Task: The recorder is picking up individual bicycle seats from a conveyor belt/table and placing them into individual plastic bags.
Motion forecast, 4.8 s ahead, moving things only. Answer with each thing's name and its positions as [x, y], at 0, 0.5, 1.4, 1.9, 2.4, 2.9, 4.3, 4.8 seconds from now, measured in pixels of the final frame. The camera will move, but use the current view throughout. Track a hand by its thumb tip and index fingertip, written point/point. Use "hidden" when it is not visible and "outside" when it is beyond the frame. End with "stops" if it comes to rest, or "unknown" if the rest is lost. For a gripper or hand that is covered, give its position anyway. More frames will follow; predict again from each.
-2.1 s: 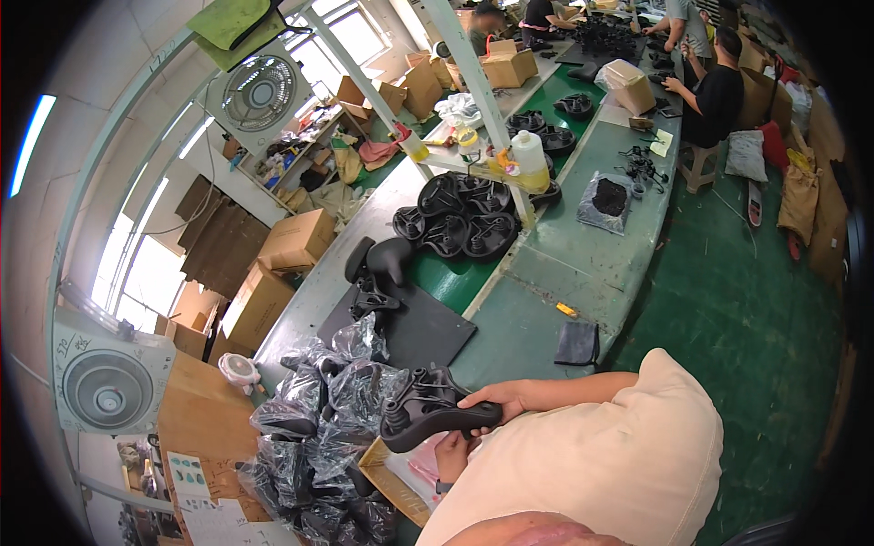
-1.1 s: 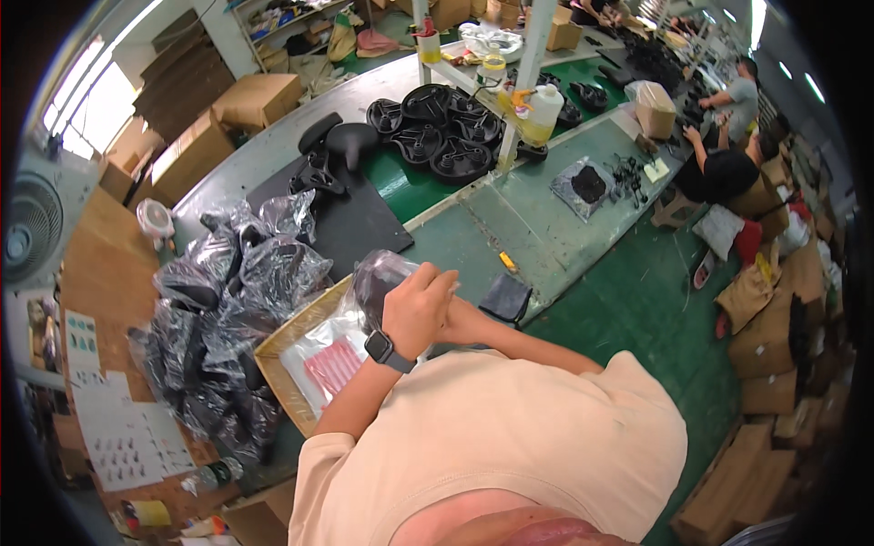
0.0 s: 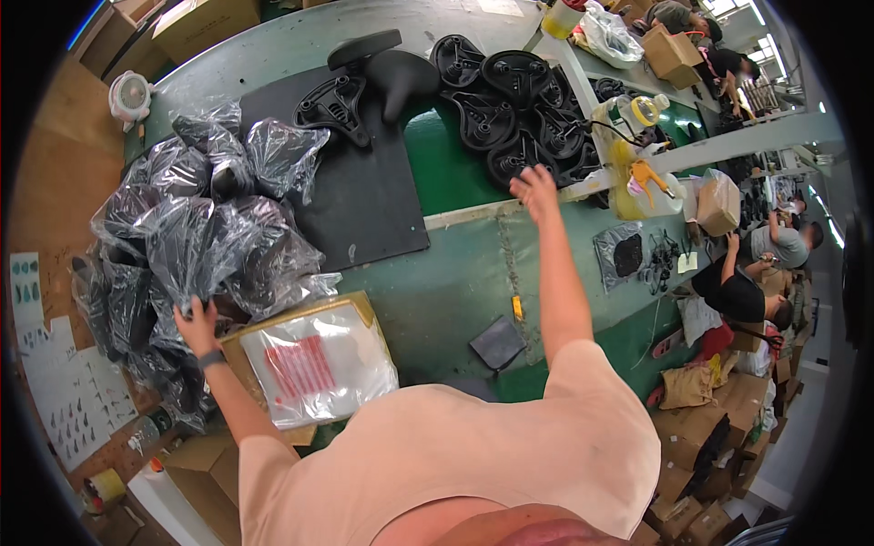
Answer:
black bicycle seat: [519, 161] [502, 173] [445, 339] [338, 344] [388, 331] [351, 321] [162, 256] [162, 256]
clear plastic bag: hidden [314, 368] [312, 365] [302, 397] [306, 407] [331, 371] [175, 244] [175, 244]
black bicycle seat: [483, 120] [483, 120] [483, 120] [483, 120] [483, 120] [483, 120] [440, 140] [453, 156]
left hand: [194, 295]/[181, 295] [356, 352]/[352, 352] [332, 360]/[335, 356] [346, 400]/[355, 394] [256, 429]/[264, 427] [412, 453]/[416, 450] [312, 359]/[308, 350] [311, 367]/[297, 355]
right hand: [526, 168]/[535, 164] [544, 191]/[519, 182] [468, 389]/[448, 375] [363, 396]/[355, 393] [418, 438]/[388, 404] [398, 367]/[397, 350] [449, 153]/[453, 143] [489, 164]/[462, 165]

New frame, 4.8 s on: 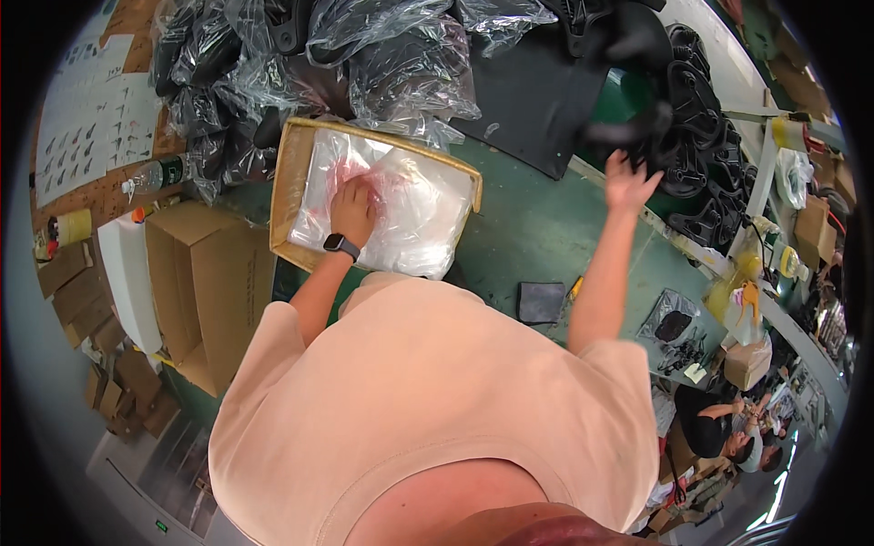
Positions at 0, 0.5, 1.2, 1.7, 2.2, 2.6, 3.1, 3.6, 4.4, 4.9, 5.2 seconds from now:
black bicycle seat: [631, 132] [546, 281] [422, 353] [425, 344] [550, 277] [509, 101] stops
clear plastic bag: [382, 202] [384, 199] [342, 291] [353, 327] [560, 262] [508, 102] stops
black bicycle seat: [671, 179] [671, 179] [671, 179] [671, 179] [671, 179] [671, 179] [645, 142] [541, 249] [455, 320] [415, 335] [394, 316]
clear plastic bag: hidden hidden hidden hidden hidden [376, 211] [375, 209] [383, 200] [356, 227] [335, 305] [342, 329]
left hand: [372, 205]/[367, 184] [431, 231]/[424, 223] [380, 294]/[394, 288] [442, 357]/[439, 343] [430, 298]/[435, 280] [437, 257]/[438, 247] [437, 233]/[428, 226] [432, 216]/[429, 215] [389, 248]/[394, 242] [274, 249]/[280, 245] [345, 265]/[354, 271]
right hand: [663, 172]/[640, 149] [526, 284]/[558, 295] [474, 351]/[446, 312] [435, 338]/[473, 310] [524, 295]/[562, 268] [539, 144]/[547, 128] [641, 111]/[654, 130] [551, 276]/[533, 269] [461, 339]/[453, 310] [449, 342]/[430, 306] [427, 342]/[461, 304]

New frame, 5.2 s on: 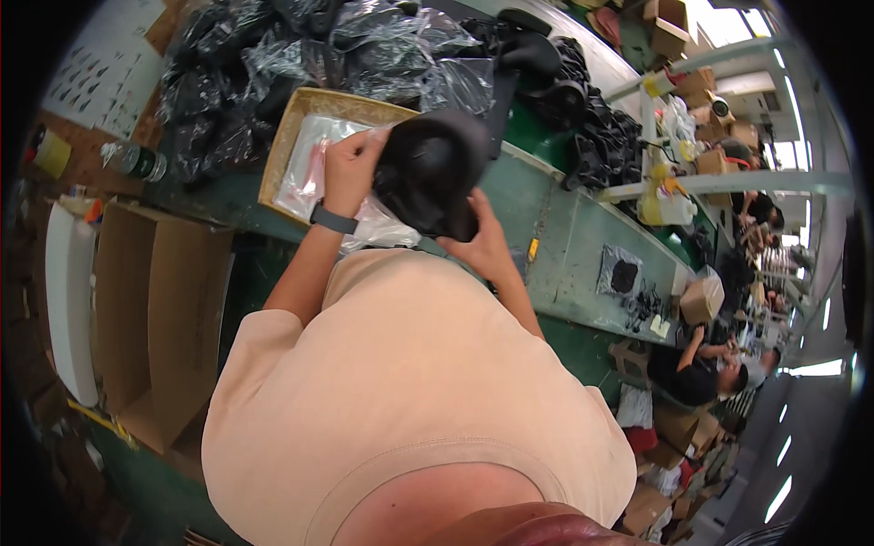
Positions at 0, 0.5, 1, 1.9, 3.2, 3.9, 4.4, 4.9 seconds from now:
black bicycle seat: [430, 171] [473, 168] [475, 24] hidden [453, 50] stops
clear plastic bag: [376, 198] [472, 164] [459, 36] hidden [448, 53] stops
black bicycle seat: hidden [586, 156] [586, 156] [522, 188] [474, 225] [481, 204] [426, 149] [429, 191]
clear plastic bag: hidden hidden hidden [353, 184] [363, 167] [358, 176] [356, 193] [401, 166]
left hand: [383, 139]/[386, 150] [503, 219]/[510, 213] [414, 42]/[414, 39] [379, 187]/[380, 184] [357, 141]/[353, 131] [390, 179]/[391, 179] [288, 171]/[296, 169] [443, 130]/[446, 132]
right hand: [443, 238]/[471, 185] [463, 233]/[477, 206] [510, 89]/[523, 78] [522, 214]/[541, 217] [467, 247]/[479, 252] [479, 240]/[463, 238] [450, 190]/[421, 187] [441, 236]/[457, 184]

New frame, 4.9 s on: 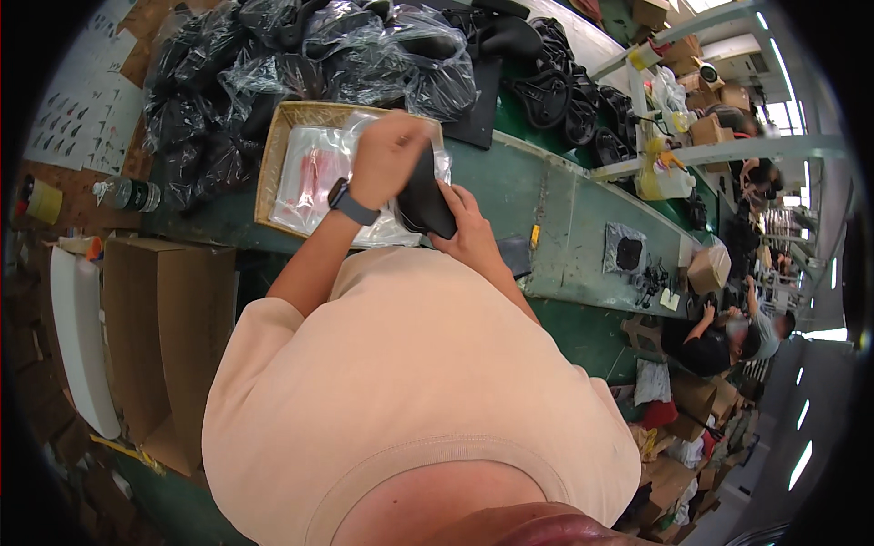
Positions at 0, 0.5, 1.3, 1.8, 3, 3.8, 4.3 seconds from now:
black bicycle seat: [421, 191] [452, 145] [409, 1] [388, 11] stops
clear plastic bag: [389, 171] [465, 140] [392, 17] [378, 26] stops
black bicycle seat: [541, 98] [541, 98] [541, 98] [537, 99] [468, 233] [493, 244] [401, 184]
clear plastic bag: hidden hidden hidden hidden [350, 183] [356, 184] [343, 205]
left hand: [425, 132]/[428, 133] [450, 184]/[459, 167] [341, 43]/[341, 34] [408, 204]/[414, 182] [407, 213]/[398, 212] [392, 202]/[390, 204] [404, 231]/[409, 228]
right hand: [438, 236]/[447, 182] [471, 198]/[461, 184] [429, 64]/[437, 35] [511, 96]/[528, 92] [470, 196]/[495, 182] [475, 262]/[481, 265] [437, 217]/[416, 220]

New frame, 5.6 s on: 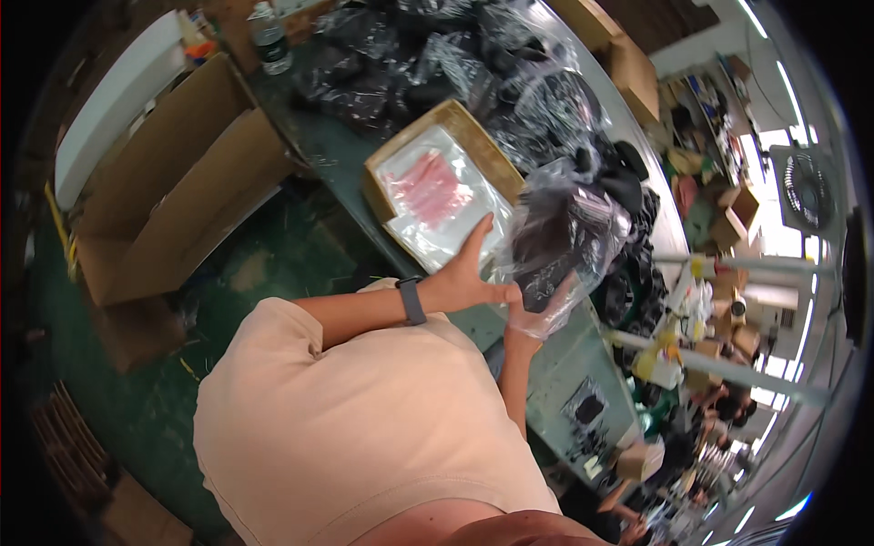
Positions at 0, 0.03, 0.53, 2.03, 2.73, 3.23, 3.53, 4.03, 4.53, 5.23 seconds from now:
black bicycle seat: [560, 235] [563, 225] [370, 40] hidden hidden hidden hidden hidden hidden hidden
clear plastic bag: [560, 246] [563, 236] [367, 42] hidden hidden hidden hidden hidden hidden hidden
black bicycle seat: hidden hidden hidden [626, 239] [509, 307] [550, 293] [523, 246] [526, 259] [512, 243] [366, 1]
clear plastic bag: hidden hidden hidden [438, 200] [442, 198] [449, 205] [443, 208] [442, 220] [526, 253] outside
left hand: [513, 288]/[502, 238] [513, 285]/[496, 229] [362, 59]/[392, 60] [462, 251]/[458, 243] [449, 224]/[450, 216] [459, 223]/[464, 224] [476, 276]/[478, 279] [459, 199]/[461, 207] [537, 317]/[543, 308] [366, 18]/[358, 18]
right hand: [511, 286]/[548, 276] [513, 278]/[558, 266] [474, 302]/[479, 273] [618, 234]/[611, 238] [476, 331]/[509, 339] [519, 330]/[518, 310] [503, 289]/[484, 274] [488, 315]/[518, 281] [511, 295]/[509, 287] [486, 313]/[502, 285]

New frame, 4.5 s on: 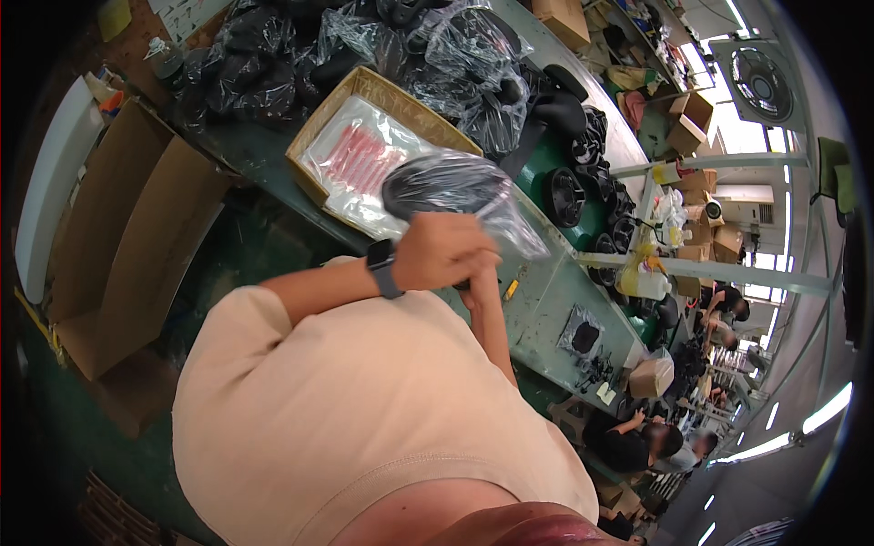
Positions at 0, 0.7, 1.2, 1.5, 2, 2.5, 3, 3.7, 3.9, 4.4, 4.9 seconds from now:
black bicycle seat: [444, 191] [252, 4] hidden hidden hidden hidden hidden hidden hidden hidden hidden
clear plastic bag: [464, 198] outside hidden hidden hidden hidden hidden hidden hidden hidden hidden
black bicycle seat: [563, 197] [563, 197] [563, 197] [563, 197] [548, 179] [502, 249] [502, 228] [515, 210] [465, 192] [487, 212] [462, 189]
clear plastic bag: hidden hidden hidden [379, 171] [371, 176] [382, 174] [395, 167] [401, 179] [389, 195] [409, 200] [460, 163]
left hand: [485, 260]/[488, 249] [254, 18]/[250, 20] [451, 232]/[444, 230] [422, 216]/[411, 210] [409, 206]/[404, 212] [410, 203]/[403, 207] [416, 184]/[422, 184] [373, 148]/[384, 142] [427, 190]/[435, 193] [467, 141]/[471, 136] [500, 258]/[523, 253]
right hand: [464, 245]/[461, 238] [443, 269]/[454, 237] [447, 307]/[460, 292] [519, 247]/[523, 243] [581, 185]/[566, 187] [491, 255]/[512, 273] [513, 269]/[489, 239] [512, 271]/[488, 224] [477, 261]/[450, 236] [465, 275]/[500, 241] [452, 252]/[472, 225]

